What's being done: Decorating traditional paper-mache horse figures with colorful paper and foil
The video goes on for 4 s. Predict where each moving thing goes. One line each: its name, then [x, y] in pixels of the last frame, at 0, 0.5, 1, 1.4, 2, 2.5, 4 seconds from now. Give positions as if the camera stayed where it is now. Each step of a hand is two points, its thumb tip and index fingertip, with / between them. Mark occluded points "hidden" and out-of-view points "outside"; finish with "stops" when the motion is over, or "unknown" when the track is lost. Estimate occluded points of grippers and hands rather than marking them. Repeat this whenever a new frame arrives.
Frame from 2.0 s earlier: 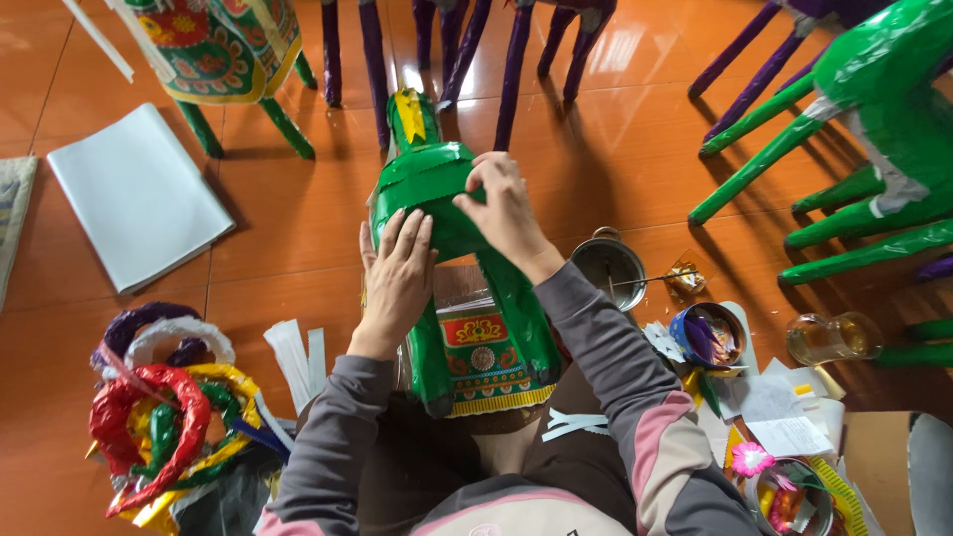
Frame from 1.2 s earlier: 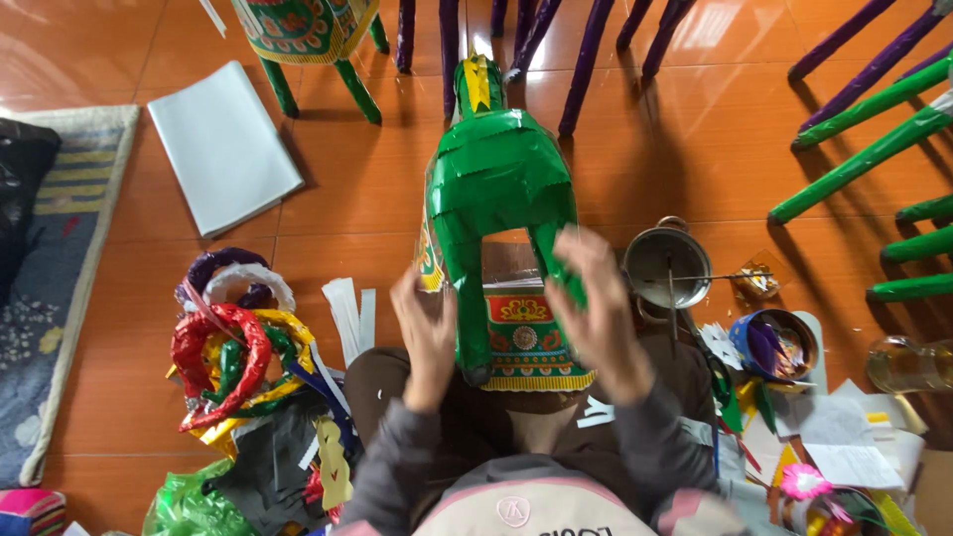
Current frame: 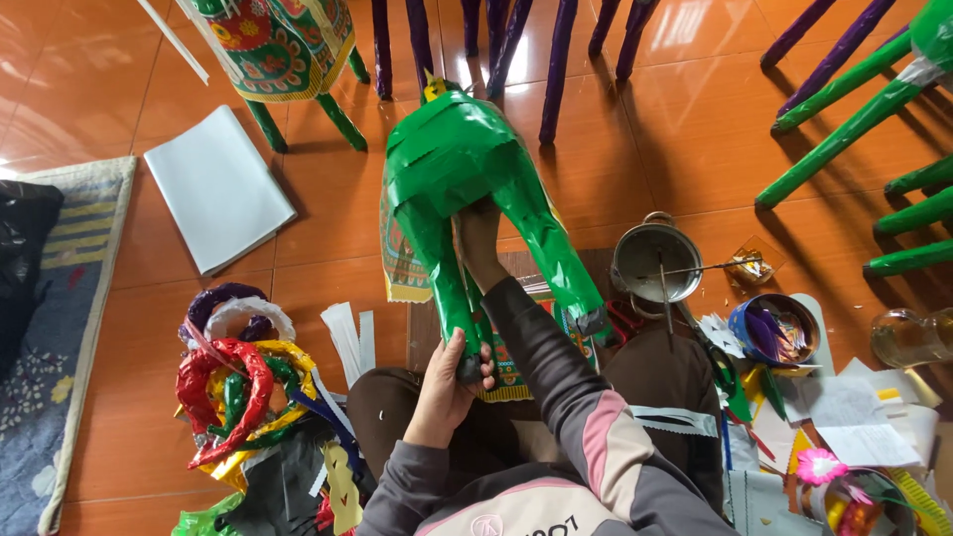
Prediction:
green paper horse with yellow mane: [454, 161] [470, 180] [473, 176] [476, 176] [415, 142] [421, 139] [449, 160]
left hand: [459, 329]/[471, 334] [469, 342]/[476, 346] [473, 337]/[480, 341] [475, 333]/[483, 336] [413, 298]/[447, 308] [422, 302]/[456, 313] [454, 326]/[471, 334]
right hand: [459, 202]/[462, 195] [482, 208]/[479, 198] [481, 230]/[483, 225] [514, 222]/[497, 221] [427, 172]/[427, 169] [435, 160]/[444, 161] [446, 201]/[453, 192]

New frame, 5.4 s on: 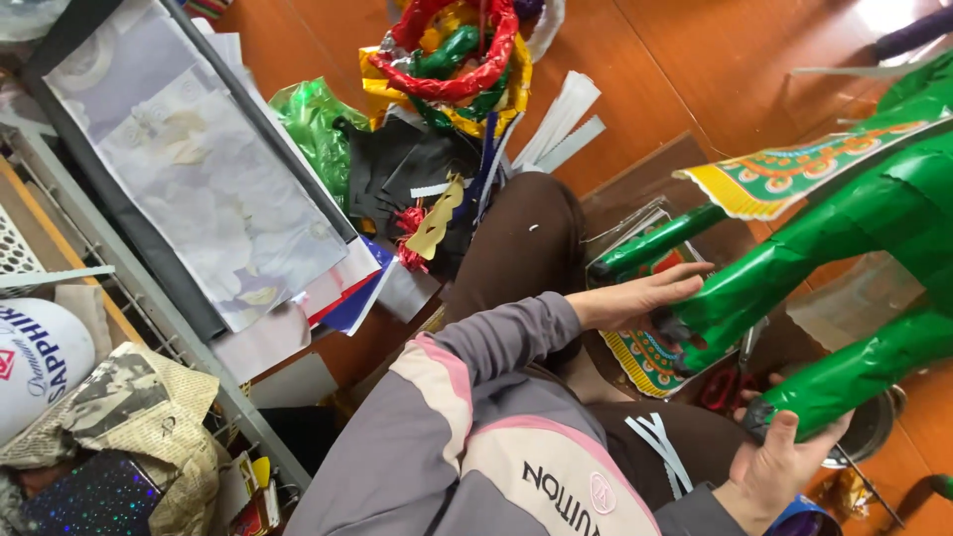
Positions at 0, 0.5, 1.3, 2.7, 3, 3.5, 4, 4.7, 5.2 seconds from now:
green paper horse with yellow mane: [886, 201] [948, 205] [948, 205] [948, 205] [948, 205] [948, 205] [948, 205] [952, 212] [941, 215]
narrow green paper strip: hidden hidden hidden [754, 444] [730, 415] [780, 411] [864, 393] outside outside
left hand: [699, 284]/[717, 266] [570, 234]/[577, 216] [585, 238]/[595, 225] [726, 446]/[767, 445] [726, 402]/[748, 404] [747, 394]/[760, 396] [791, 336]/[824, 295] outside outside
right hand: [786, 408]/[851, 396] [827, 441]/[860, 444] outside [767, 443]/[753, 443] [761, 441]/[760, 431] [795, 429]/[803, 425] [919, 387]/[923, 388] outside outside

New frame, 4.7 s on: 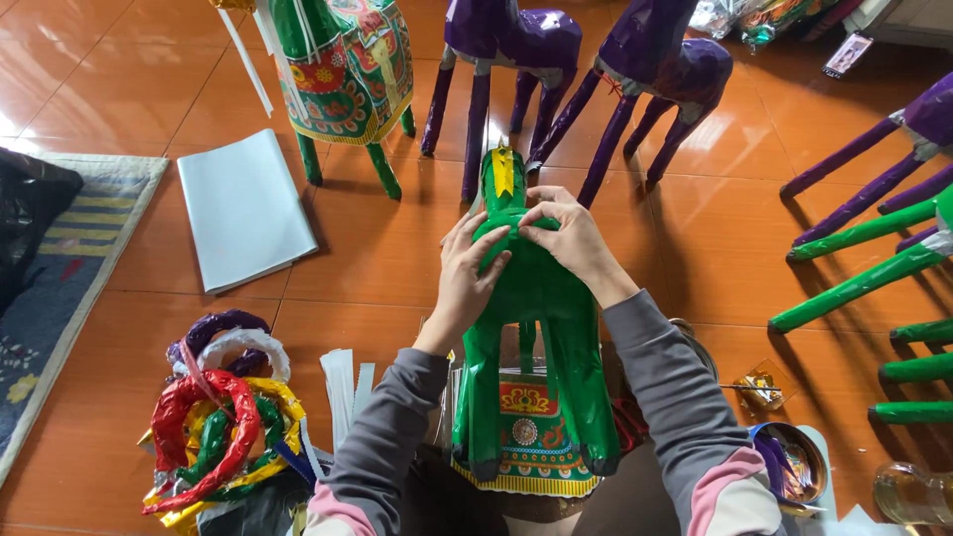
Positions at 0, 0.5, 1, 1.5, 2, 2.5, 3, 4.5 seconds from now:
green paper horse with yellow mane: [529, 268] [531, 270] [529, 269] [524, 272] [541, 267] [534, 309] [520, 342] [518, 340]
narrow green paper strip: [517, 231] [520, 234] [524, 225] [522, 319] [520, 397] [519, 462] hidden hidden
left hand: [508, 254]/[508, 227] [514, 255]/[514, 228] [513, 254]/[515, 224] [467, 416]/[459, 396] [514, 466]/[494, 399] [501, 451]/[495, 427] [488, 428]/[486, 407] [396, 427]/[394, 424]
right hand: [517, 231]/[521, 220] [515, 232]/[530, 189] [541, 221]/[547, 190] [606, 417]/[602, 416] [583, 471]/[577, 434] [558, 438]/[559, 408] [563, 431]/[561, 405] [622, 345]/[613, 355]

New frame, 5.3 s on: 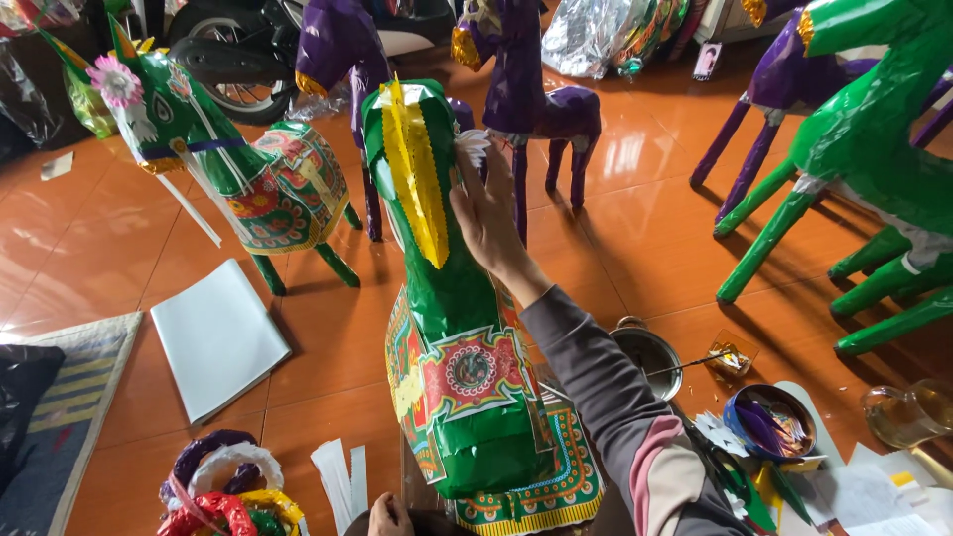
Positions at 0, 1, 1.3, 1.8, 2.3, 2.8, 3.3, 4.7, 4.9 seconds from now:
green paper horse with yellow mane: [466, 368] [466, 368] [466, 368] [466, 368] [466, 375] [438, 372] [436, 381] [470, 332] [457, 341]
left hand: [391, 492]/[390, 490] [393, 490]/[394, 489] [392, 493]/[392, 489] [419, 497]/[417, 505] [462, 502]/[453, 473] [465, 492]/[456, 482] [457, 497]/[456, 488] [458, 376]/[436, 352] [468, 401]/[453, 386]
right hand: [458, 187]/[458, 142] [471, 183]/[455, 158] [467, 193]/[455, 173] [546, 354]/[541, 342] [557, 386]/[553, 377] [389, 259]/[463, 216] [399, 253]/[461, 212] [494, 314]/[460, 292] [507, 317]/[476, 252]

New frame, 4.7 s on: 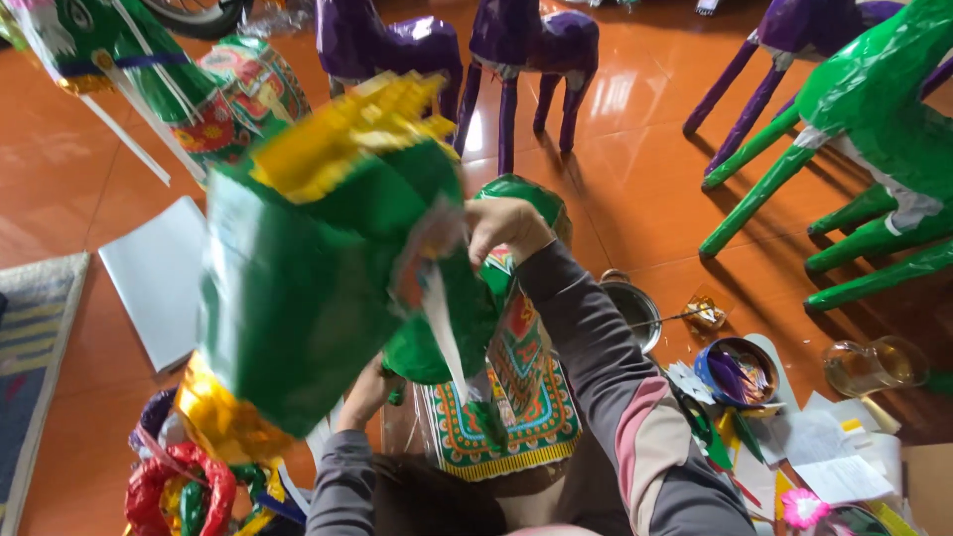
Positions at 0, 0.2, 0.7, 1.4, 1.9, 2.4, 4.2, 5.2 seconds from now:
green paper horse with yellow mane: [454, 290] [441, 300] [434, 265] [471, 256] [458, 249] [477, 246] [442, 236] [466, 245]
left hand: [439, 331]/[415, 306] [449, 357]/[433, 341] [437, 388]/[417, 380] [445, 367]/[427, 356] [434, 397]/[407, 367] [446, 391]/[425, 373] [403, 289]/[394, 259] [436, 371]/[419, 349]
right hand: [479, 269]/[442, 245] [494, 275]/[461, 201] [522, 383]/[527, 337] [511, 363]/[527, 339] [559, 380]/[562, 360] [545, 369]/[546, 364] [490, 267]/[498, 226] [510, 346]/[524, 310]

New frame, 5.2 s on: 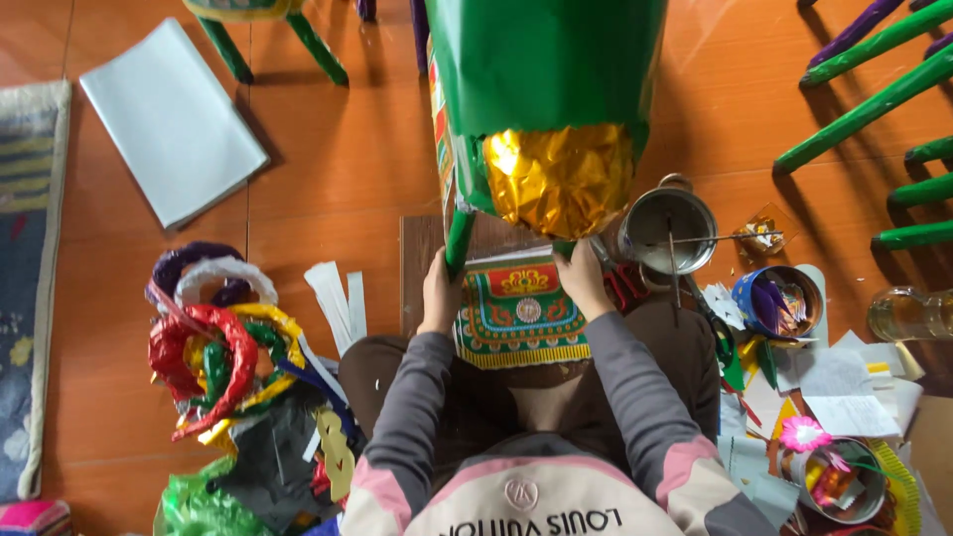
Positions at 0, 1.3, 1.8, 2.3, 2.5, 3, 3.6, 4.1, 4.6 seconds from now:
green paper horse with yellow mane: [521, 127] [493, 123] stops
wide pale paper strip: hidden hidden hidden hidden outside outside [541, 351] [485, 336] [482, 304]
wooden glue stick: [673, 271] [673, 271] [673, 271] [673, 271] [673, 271] hidden hidden [662, 262] [620, 288]
left hand: [466, 270]/[450, 244] [441, 317]/[429, 299] [444, 331]/[434, 313] [453, 336]/[451, 326] [457, 335]/[456, 326] [456, 336]/[457, 327] [526, 368]/[520, 374] [488, 344]/[488, 328] [486, 321]/[481, 317]
right hand: [554, 254]/[578, 215] [539, 318]/[541, 310] [548, 327]/[552, 325] [645, 339]/[651, 344] [754, 413]/[753, 423] [782, 500]/[795, 504] [601, 295]/[586, 300] [665, 279]/[660, 269] [616, 319]/[612, 305]

